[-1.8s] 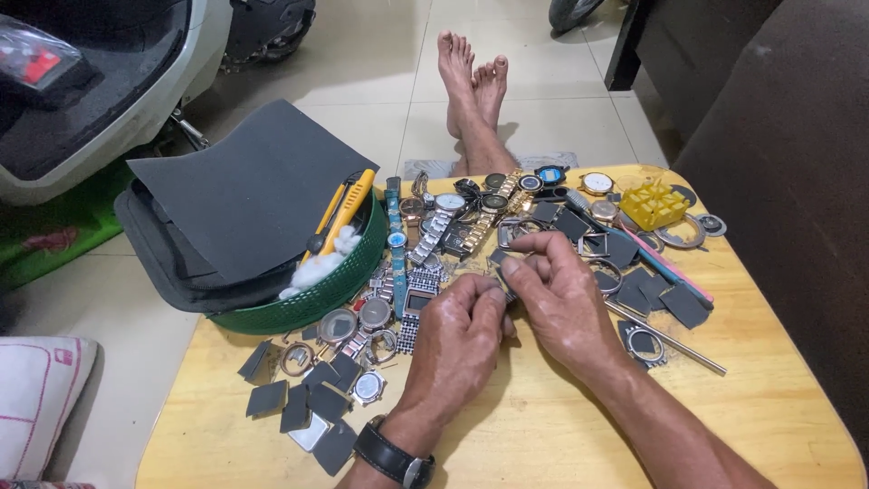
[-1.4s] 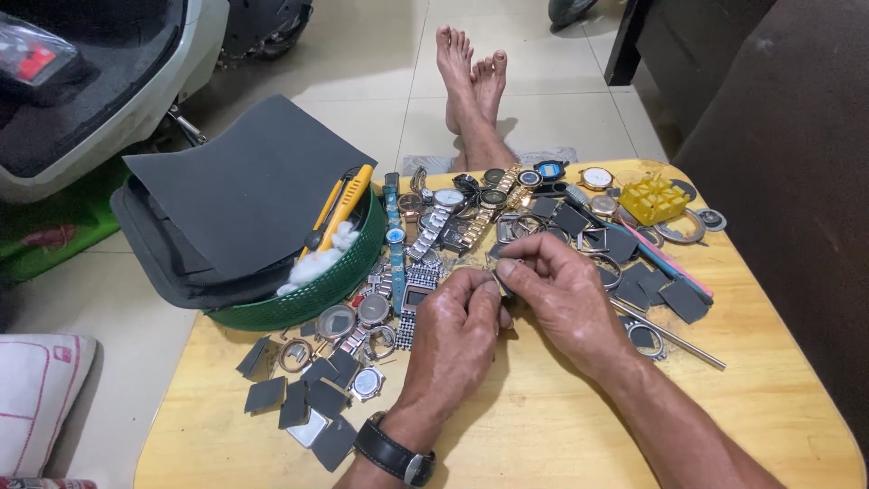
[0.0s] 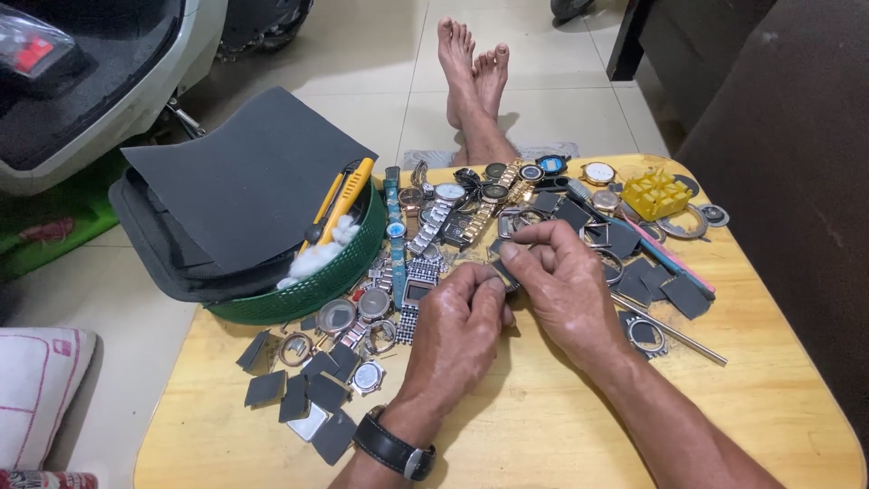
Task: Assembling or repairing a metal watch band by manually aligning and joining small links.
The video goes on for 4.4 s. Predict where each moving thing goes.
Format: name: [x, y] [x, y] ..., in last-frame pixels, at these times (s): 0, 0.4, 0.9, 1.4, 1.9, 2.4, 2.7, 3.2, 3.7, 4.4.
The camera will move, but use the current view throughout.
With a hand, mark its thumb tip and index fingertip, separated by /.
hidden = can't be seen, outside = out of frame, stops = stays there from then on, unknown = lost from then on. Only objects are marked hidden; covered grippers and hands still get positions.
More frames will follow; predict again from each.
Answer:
right hand: [508, 255]/[510, 240] [504, 271]/[505, 242] [507, 264]/[509, 244] [508, 266]/[513, 239] [510, 270]/[501, 230] [498, 275]/[489, 251] [511, 262]/[516, 236] [506, 266]/[496, 240] [511, 258]/[505, 242] [510, 258]/[509, 237]

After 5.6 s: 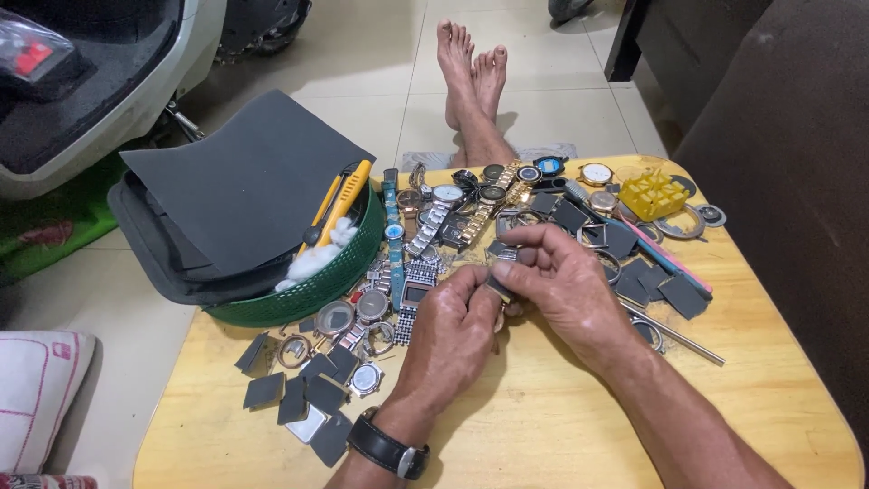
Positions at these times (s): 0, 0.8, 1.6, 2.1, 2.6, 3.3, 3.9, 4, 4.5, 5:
small folded dark sandpaper piece: [500, 283] [504, 264] [500, 284] [501, 278] [507, 274] [507, 269] [521, 259] [518, 261] [495, 275] [507, 277]
left hand: [495, 295]/[511, 292] [506, 299]/[514, 292] [510, 310]/[511, 281] [514, 311]/[519, 296] [496, 303]/[513, 285] [511, 300]/[522, 295] [498, 282]/[513, 289] [489, 279]/[509, 283] [492, 297]/[516, 284] [491, 298]/[514, 271]
right hand: [502, 271]/[500, 238] [502, 257]/[498, 232] [503, 283]/[494, 253] [502, 275]/[499, 249] [507, 265]/[506, 249] [507, 261]/[520, 218] [521, 246]/[520, 232] [518, 243]/[521, 231] [486, 256]/[501, 254] [512, 260]/[510, 246]

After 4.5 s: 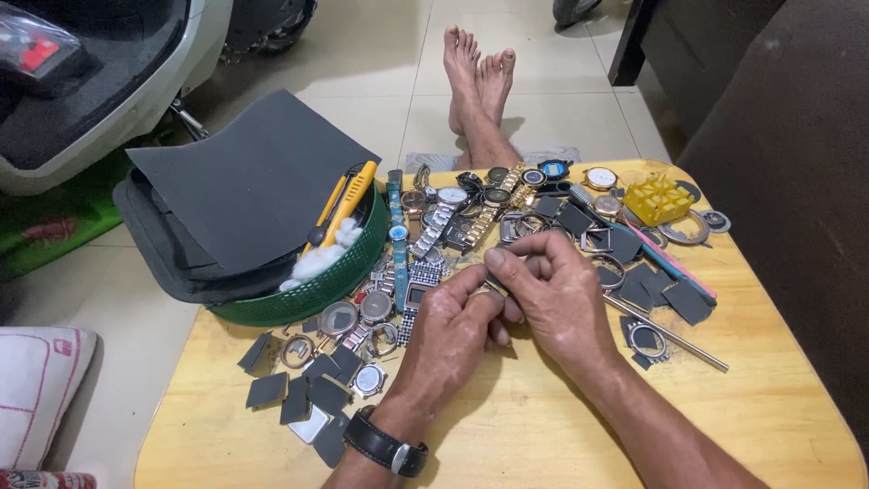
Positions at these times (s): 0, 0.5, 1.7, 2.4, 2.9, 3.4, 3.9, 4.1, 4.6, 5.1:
metal wristwatch with silver link band: [493, 287] [493, 292] [495, 290] [499, 289] [495, 286] [500, 284] [509, 288] [505, 287] [504, 286] [511, 282]
small folded dark sandpaper piece: [497, 276] [509, 278] [510, 275] [518, 265] [515, 272] [511, 272] [517, 265] [512, 268] [512, 271] [520, 255]
left hand: [494, 298]/[517, 285] [493, 298]/[516, 272] [501, 296]/[517, 280] [511, 299]/[518, 292] [507, 294]/[515, 296] [500, 292]/[515, 291] [505, 298]/[518, 303] stops
right hand: [488, 256]/[503, 255] [514, 261]/[512, 247] [509, 265]/[503, 247] [520, 254]/[520, 237] [516, 262]/[522, 223] [512, 264]/[514, 228] [520, 257]/[522, 231] [521, 258]/[525, 230] [514, 264]/[525, 223] [525, 248]/[522, 233]

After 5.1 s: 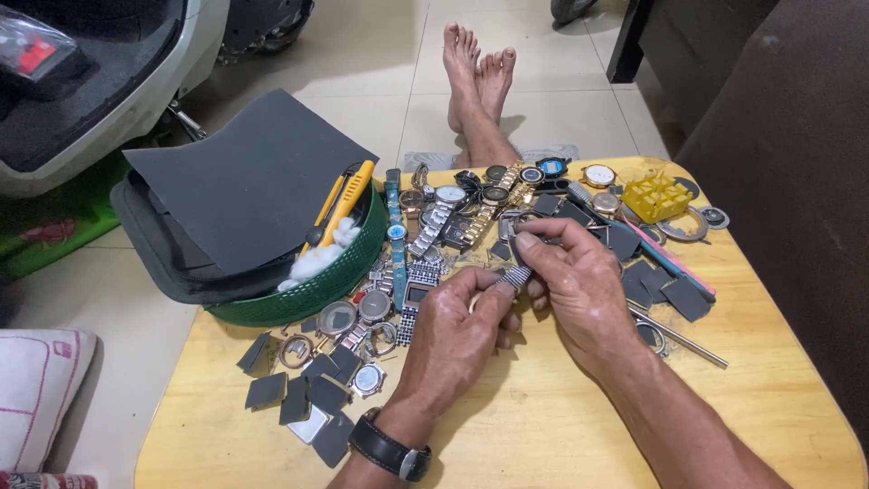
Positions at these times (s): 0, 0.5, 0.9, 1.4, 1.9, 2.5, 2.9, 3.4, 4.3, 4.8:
metal wristwatch with silver link band: [511, 280] [501, 285] [501, 286] [492, 291] [496, 294] [497, 289] [500, 287] [495, 285] stops
small folded dark sandpaper piece: [519, 253] [516, 270] [514, 265] [506, 273] [508, 273] [516, 268] [516, 265] [519, 265] [503, 269] [508, 274]
left hand: [508, 293]/[516, 299] [492, 287]/[514, 298] [492, 295]/[508, 285] [497, 299]/[509, 287] [502, 311]/[507, 282] [502, 305]/[509, 280] [504, 304]/[517, 292] [505, 291]/[511, 290] [501, 286]/[508, 292] [490, 281]/[506, 290]
right hand: [524, 246]/[521, 231] [510, 252]/[497, 238] [516, 246]/[514, 234] [505, 257]/[505, 246] [508, 265]/[511, 251] [518, 255]/[522, 237] [518, 253]/[523, 234] [516, 242]/[527, 233] [500, 254]/[518, 238] [495, 253]/[498, 247]

